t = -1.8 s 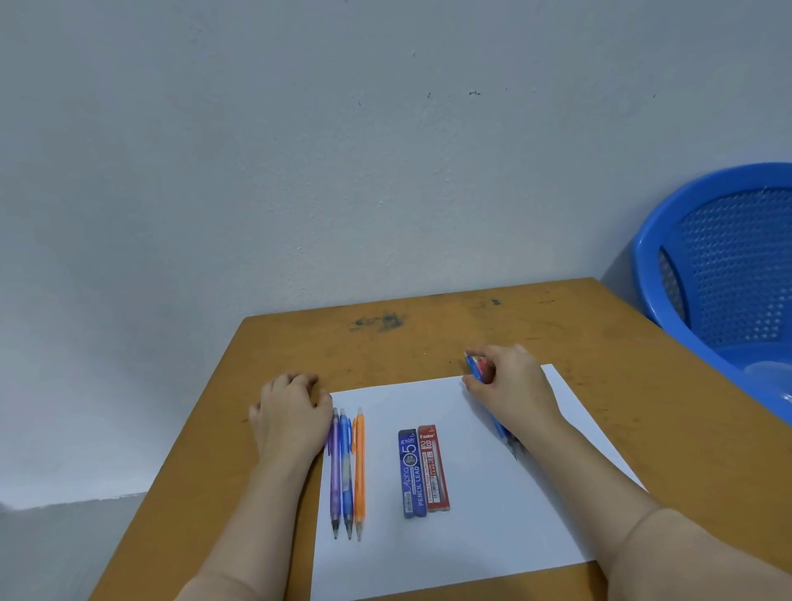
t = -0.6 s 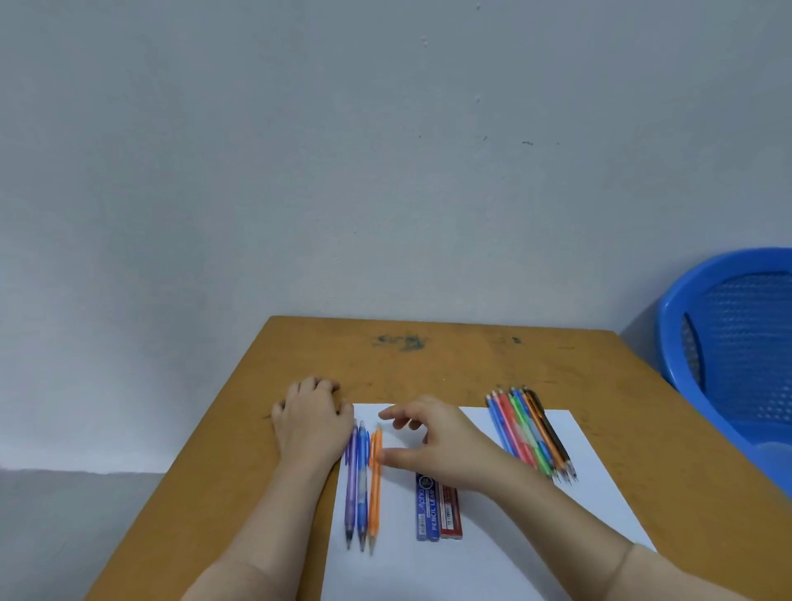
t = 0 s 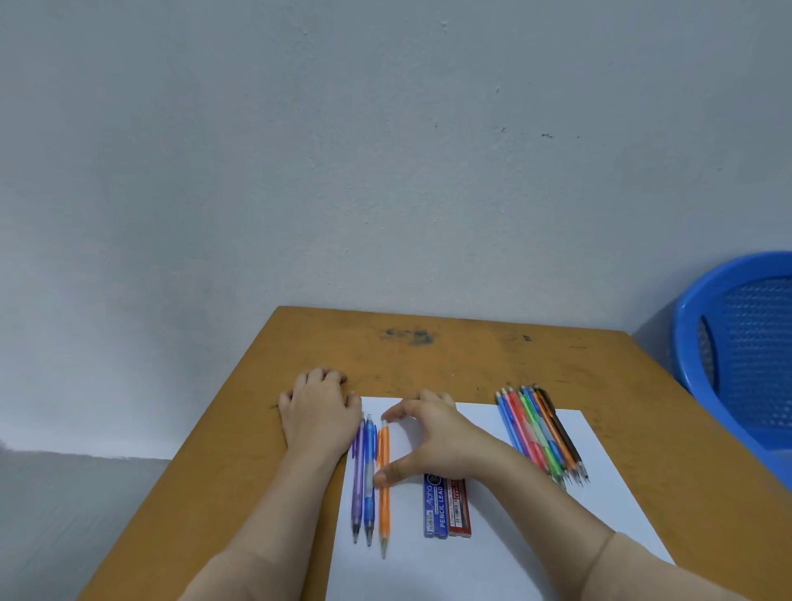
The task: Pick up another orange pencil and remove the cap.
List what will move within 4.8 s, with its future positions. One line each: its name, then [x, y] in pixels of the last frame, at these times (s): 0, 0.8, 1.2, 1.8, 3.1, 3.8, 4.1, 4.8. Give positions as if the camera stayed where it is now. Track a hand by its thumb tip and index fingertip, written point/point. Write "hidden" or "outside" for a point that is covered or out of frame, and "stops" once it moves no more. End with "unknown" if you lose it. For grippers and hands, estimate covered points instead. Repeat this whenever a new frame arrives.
orange mechanical pencil: [384, 487] [436, 434] [439, 406] [431, 391] [402, 373] [404, 375] [405, 377] [418, 386]
clear pencil cap: [384, 423] [466, 373] [490, 374] [489, 371] [455, 411] [444, 431] [446, 431] [451, 431]
small white pencil eraser: hidden hidden hidden hidden [457, 347] [460, 351] [463, 355] [481, 374]
left hand: [353, 380]/[343, 365] [373, 372]/[372, 353] [454, 411]/[445, 387] [435, 397]/[429, 385] [402, 380]/[397, 369] [405, 385]/[399, 372] [403, 388]/[400, 374] [418, 390]/[413, 380]
right hand: [370, 473]/[379, 406] [454, 393]/[462, 368] [477, 382]/[488, 369] [485, 371]/[479, 363] [453, 402]/[451, 402] [438, 423]/[438, 417] [436, 423]/[438, 407] [482, 372]/[481, 366]

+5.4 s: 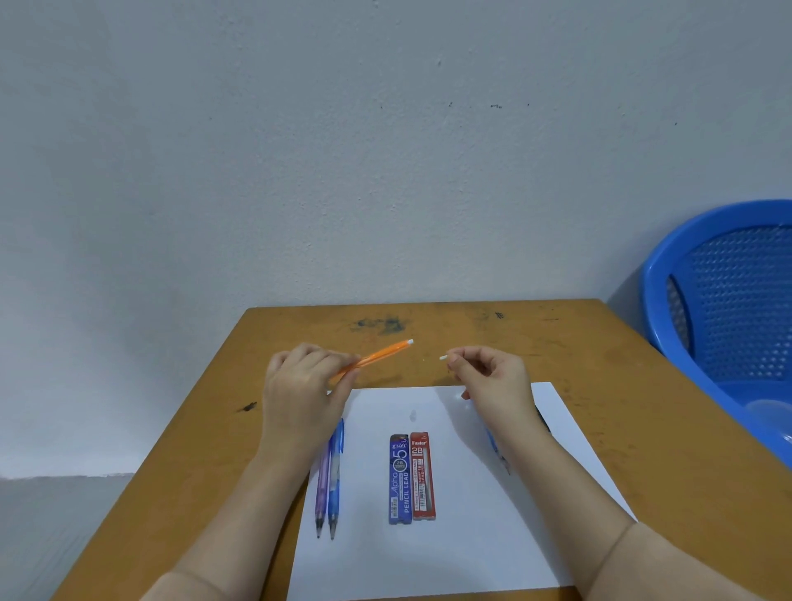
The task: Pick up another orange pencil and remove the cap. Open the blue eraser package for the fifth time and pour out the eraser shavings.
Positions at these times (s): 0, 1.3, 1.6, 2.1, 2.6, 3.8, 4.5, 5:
orange mechanical pencil: [359, 364] [381, 366] [406, 372] [458, 373] [449, 453] [444, 465] stops
small white pencil eraser: [443, 358] hidden [418, 418] stops
left hand: [357, 369]/[354, 360] [383, 372]/[379, 364] [406, 376]/[397, 370] [345, 354]/[336, 343] [314, 374]/[289, 354] stops
right hand: [450, 353]/[443, 353] [427, 361]/[427, 335] [427, 351]/[454, 329] [470, 338]/[481, 316] [436, 398]/[431, 380] [435, 405]/[432, 390] [384, 525]/[380, 452] [388, 529]/[375, 451]

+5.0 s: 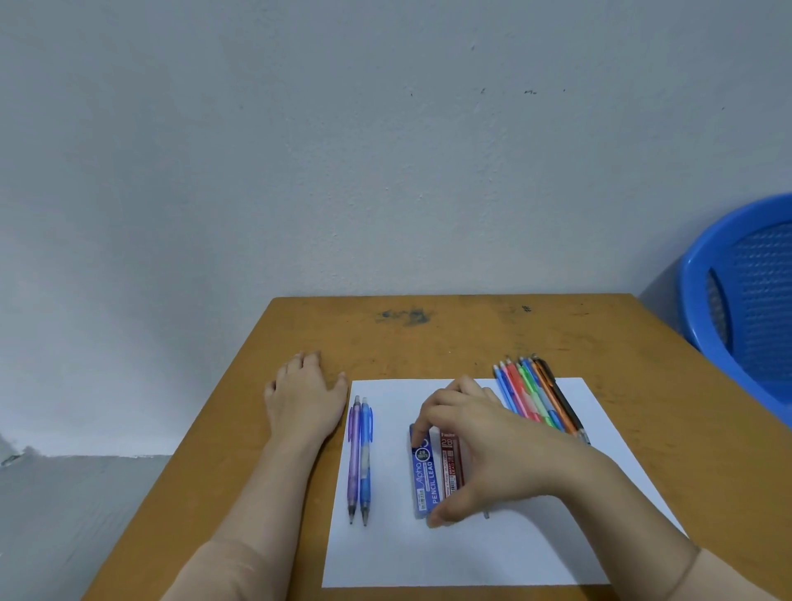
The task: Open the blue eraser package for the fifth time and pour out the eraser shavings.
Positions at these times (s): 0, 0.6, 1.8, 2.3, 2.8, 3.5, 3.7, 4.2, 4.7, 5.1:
blue pencil lead case: [424, 471] [428, 387] [423, 379] [420, 377] [417, 380] [424, 370] [458, 346] [481, 354] [475, 357] [472, 355]
left hand: [341, 365]/[315, 344] [429, 362]/[428, 339] [432, 368]/[442, 356] [430, 369]/[440, 356] [430, 370]/[440, 358] [432, 365]/[437, 354] [429, 361]/[432, 351] [394, 333]/[425, 345] [377, 327]/[426, 352] [372, 327]/[422, 353]
right hand: [422, 518]/[407, 441] [419, 436]/[426, 366] [458, 363]/[448, 342] [456, 368]/[449, 347] [467, 362]/[447, 348] [449, 370]/[450, 341] [473, 336]/[476, 323] [472, 364]/[445, 310] [483, 359]/[442, 334] [483, 368]/[442, 341]

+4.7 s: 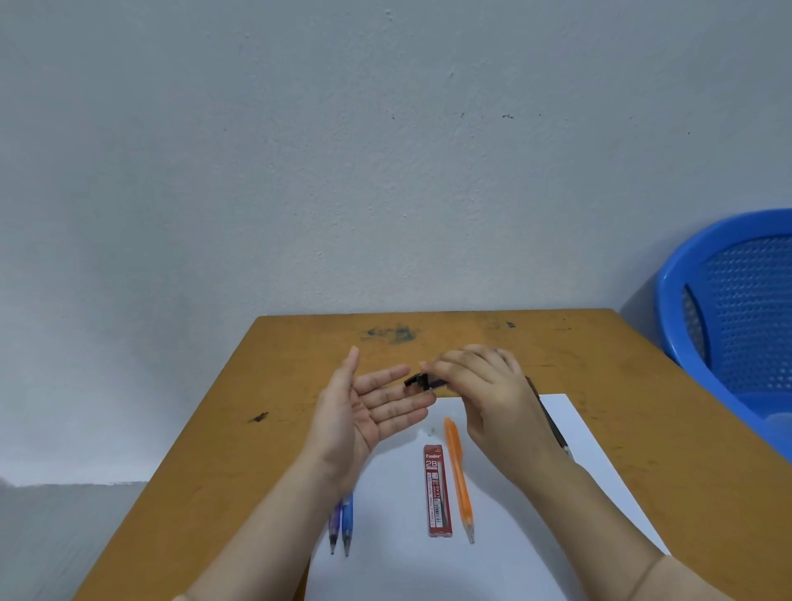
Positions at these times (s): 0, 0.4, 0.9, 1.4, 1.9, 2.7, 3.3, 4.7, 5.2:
blue pencil lead case: [458, 375] [456, 373] [456, 372] [458, 373] [464, 369] [466, 370] [483, 362] stops
left hand: [358, 348]/[409, 372] [354, 348]/[405, 373] [356, 350]/[401, 375] [359, 350]/[403, 372] [390, 366]/[397, 359] [405, 391]/[410, 380] [388, 386]/[392, 377] stops
right hand: [465, 379]/[424, 354] [466, 387]/[425, 360] [470, 387]/[425, 347] [469, 389]/[423, 367] [475, 383]/[433, 342] [476, 381]/[434, 344] [497, 383]/[455, 335] [471, 363]/[467, 317] [468, 366]/[465, 320]

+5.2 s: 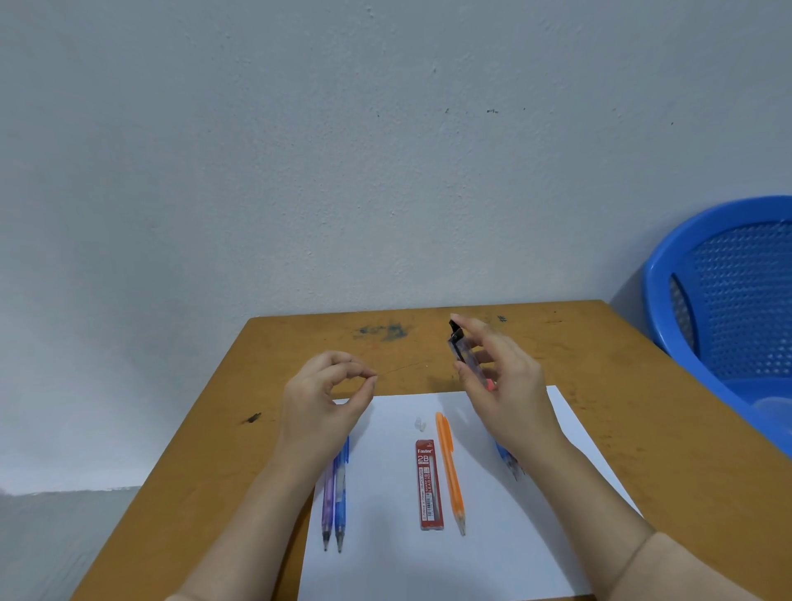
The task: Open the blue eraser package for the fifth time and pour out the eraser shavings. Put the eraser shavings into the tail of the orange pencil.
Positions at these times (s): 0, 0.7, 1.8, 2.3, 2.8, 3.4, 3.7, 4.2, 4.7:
blue pencil lead case: [471, 359] [472, 360] [390, 488] [388, 498] stops
thin pencil lead: hidden hidden hidden [400, 373] [405, 375] [413, 380] [422, 379] [425, 390] [411, 478]
left hand: [372, 381]/[377, 373] [373, 384]/[378, 374] [370, 383]/[375, 377] [368, 384]/[374, 378] [370, 383]/[375, 375] [377, 389]/[381, 378] [375, 387]/[380, 378] [359, 377]/[362, 373] [360, 377]/[360, 372]
right hand: [457, 361]/[452, 315] [461, 359]/[452, 322] [381, 464]/[365, 419] [376, 466]/[360, 428] [446, 371]/[440, 360] [440, 369]/[436, 369] [451, 364]/[445, 366] [451, 365]/[441, 370] [416, 421]/[412, 436]

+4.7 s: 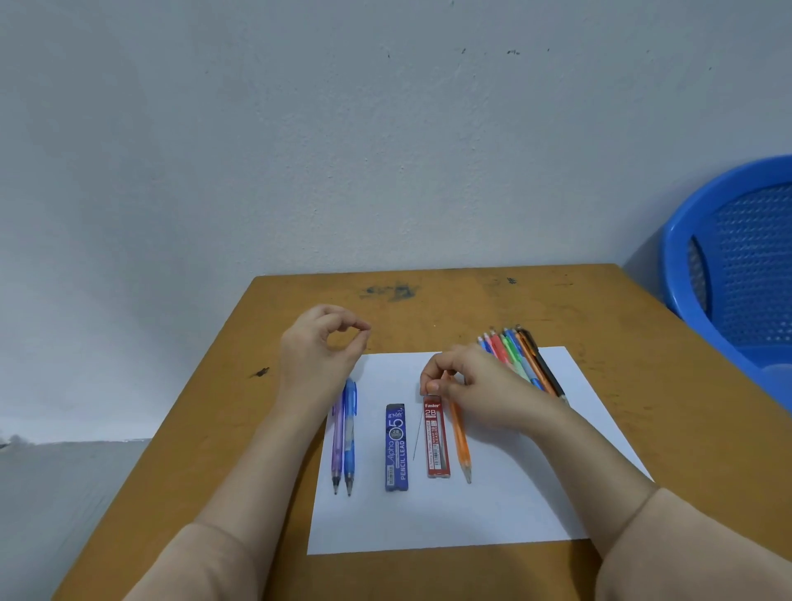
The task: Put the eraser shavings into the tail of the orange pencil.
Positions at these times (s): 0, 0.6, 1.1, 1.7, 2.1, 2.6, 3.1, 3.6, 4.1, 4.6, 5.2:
orange mechanical pencil: [458, 427] [458, 427] [459, 426] [472, 397] [478, 338] [494, 323] [487, 325] [497, 324] [488, 325] stops
thin pencil lead: [390, 326] [391, 329] [394, 329] [395, 330] [398, 329] [399, 327] [403, 328] stops
right hand: [424, 377]/[420, 391] [437, 359]/[424, 363] [436, 384]/[448, 366] [445, 362]/[444, 352] [456, 320]/[442, 292] [482, 326]/[448, 304] [472, 326]/[442, 307] [485, 326]/[451, 305] [472, 325]/[442, 306] stops

